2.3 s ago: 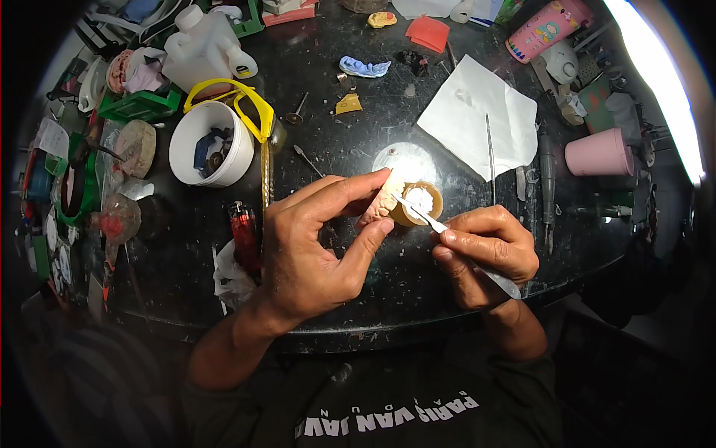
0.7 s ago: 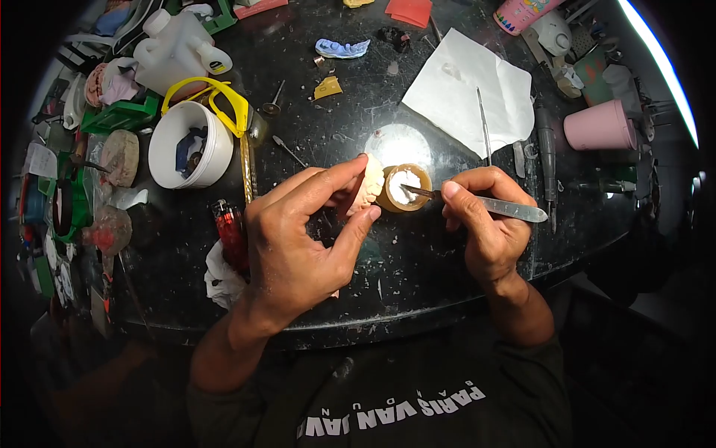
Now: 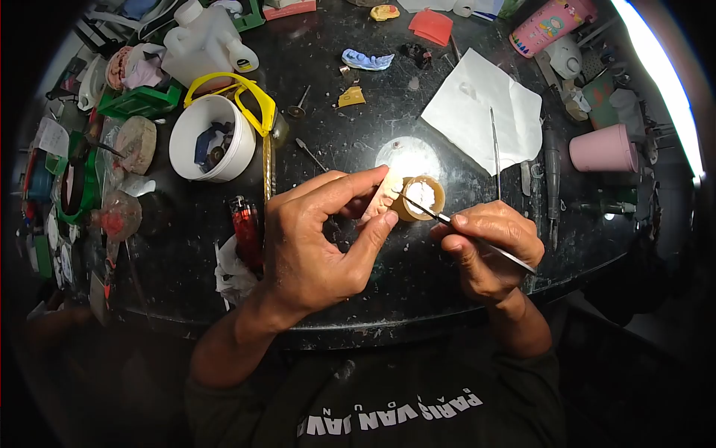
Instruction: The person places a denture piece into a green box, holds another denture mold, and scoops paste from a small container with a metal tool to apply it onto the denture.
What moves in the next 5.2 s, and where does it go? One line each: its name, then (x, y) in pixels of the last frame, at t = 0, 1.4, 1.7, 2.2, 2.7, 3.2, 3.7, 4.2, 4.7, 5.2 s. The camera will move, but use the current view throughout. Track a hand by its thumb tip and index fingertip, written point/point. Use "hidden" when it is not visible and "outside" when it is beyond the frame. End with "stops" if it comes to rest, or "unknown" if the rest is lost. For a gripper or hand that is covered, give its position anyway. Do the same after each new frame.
right hand: (432, 243)/(449, 221) (426, 244)/(439, 229) (432, 243)/(445, 228) (429, 246)/(441, 230) stops

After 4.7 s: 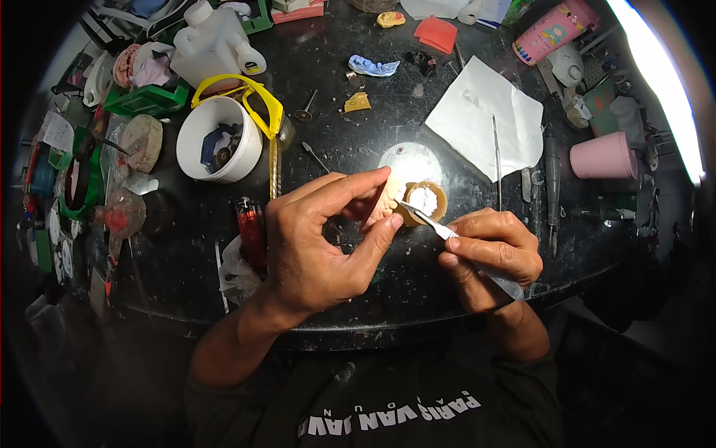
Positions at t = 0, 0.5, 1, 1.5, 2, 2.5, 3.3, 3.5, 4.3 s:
metal scalpel tool: (458, 241) (458, 239) (460, 237) (471, 240) (483, 236) (480, 236) (445, 244) stops
left hand: (390, 218)/(389, 170) (389, 218)/(390, 169) (388, 218)/(389, 168) (390, 217)/(385, 165) (399, 235)/(377, 164) (403, 238)/(385, 170) (405, 244)/(377, 170) stops
right hand: (431, 256)/(444, 241) (431, 252)/(445, 237) (434, 249)/(449, 235) (441, 249)/(456, 234) (469, 218)/(471, 218) (468, 222)/(469, 219) (420, 260)/(438, 243) stops

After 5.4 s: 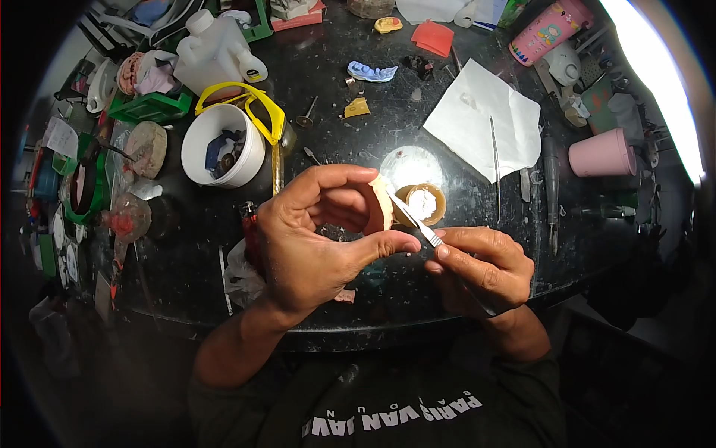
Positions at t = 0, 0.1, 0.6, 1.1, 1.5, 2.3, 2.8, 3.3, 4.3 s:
cream and pink denture mold: (379, 204) (380, 204) (380, 186) (383, 190) (384, 189) (374, 191) stops
metal scalpel tool: (441, 246) (443, 248) (483, 225) (478, 228) (470, 231) (448, 236) (448, 236) (446, 241) (451, 237)
left hand: (403, 242)/(374, 172) (403, 242)/(376, 173) (390, 216)/(375, 163) (392, 220)/(382, 168) (382, 213)/(380, 169) (380, 206)/(381, 169) (382, 206)/(383, 169) (377, 209)/(382, 170) (376, 208)/(377, 171)
right hand: (419, 261)/(433, 248) (421, 261)/(435, 248) (482, 211)/(478, 220) (473, 211)/(471, 221) (454, 239)/(471, 220) (430, 249)/(441, 232) (429, 250)/(440, 233) (427, 256)/(439, 242) (433, 249)/(444, 235)

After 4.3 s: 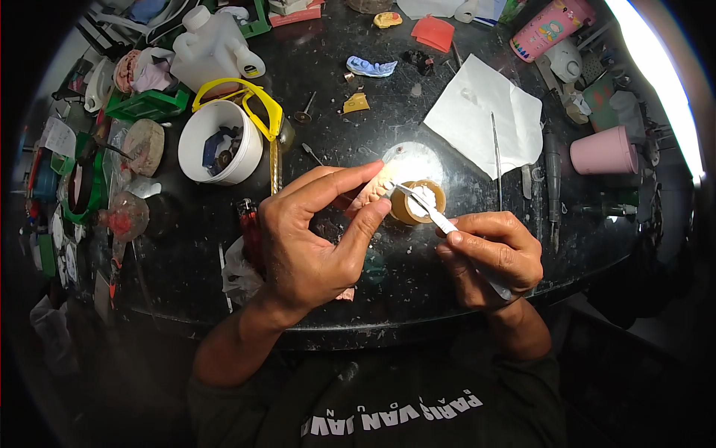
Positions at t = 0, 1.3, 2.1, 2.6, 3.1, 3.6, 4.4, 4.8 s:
metal scalpel tool: (452, 234) (478, 229) (455, 232) (449, 235) stops
right hand: (433, 247)/(445, 233) (462, 217)/(466, 221) (438, 243)/(456, 225) (431, 247)/(444, 232) (434, 244)/(445, 230) (433, 246)/(444, 230) (431, 251)/(441, 237) (432, 251)/(442, 239)

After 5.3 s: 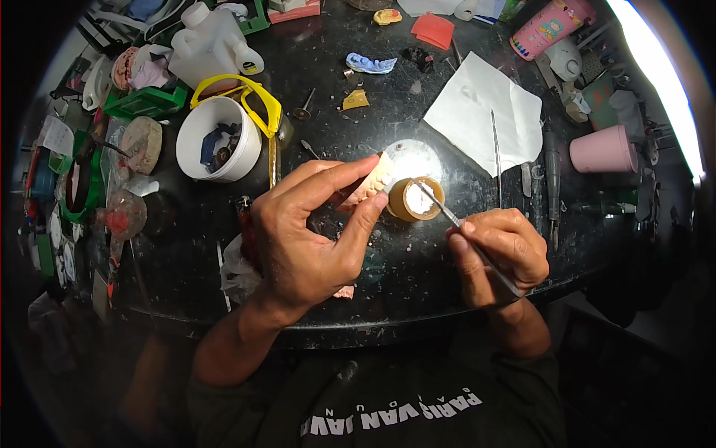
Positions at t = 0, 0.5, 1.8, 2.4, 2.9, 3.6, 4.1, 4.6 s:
metal scalpel tool: (465, 233) (473, 231) (451, 229) (449, 233) (453, 235) (479, 235) (487, 226) (477, 225)
right hand: (449, 234)/(461, 226) (460, 220)/(464, 224) (435, 241)/(445, 227) (433, 246)/(443, 233) (436, 245)/(446, 235) (452, 237)/(470, 225) (480, 214)/(480, 217) (466, 211)/(465, 217)

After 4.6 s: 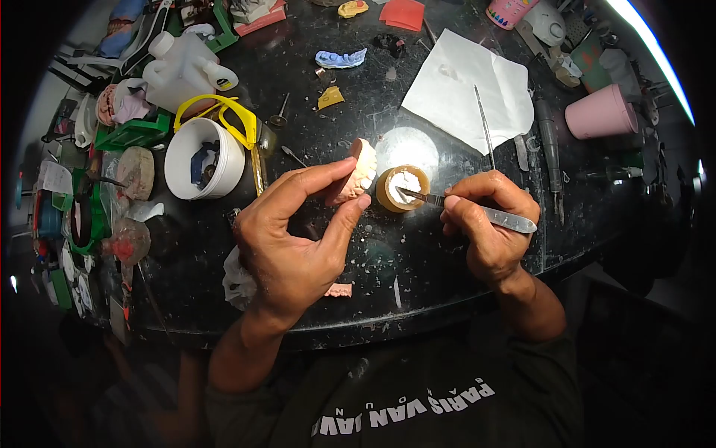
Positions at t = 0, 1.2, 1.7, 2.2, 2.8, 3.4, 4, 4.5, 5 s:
cream and pink denture mold: (357, 172) (357, 175) (357, 174) (355, 175) (353, 177) (352, 171) (369, 180) (342, 165) (347, 169)
metal scalpel tool: (465, 208) (451, 225) (440, 215) (441, 216) (446, 219) (465, 205) (457, 222) (462, 225) (462, 226)
right hand: (453, 195)/(452, 202) (428, 228)/(438, 210) (423, 228)/(430, 212) (427, 229)/(433, 215) (426, 227)/(438, 211) (449, 217)/(472, 205) (438, 231)/(448, 216) (450, 216)/(452, 210) (449, 218)/(452, 212)

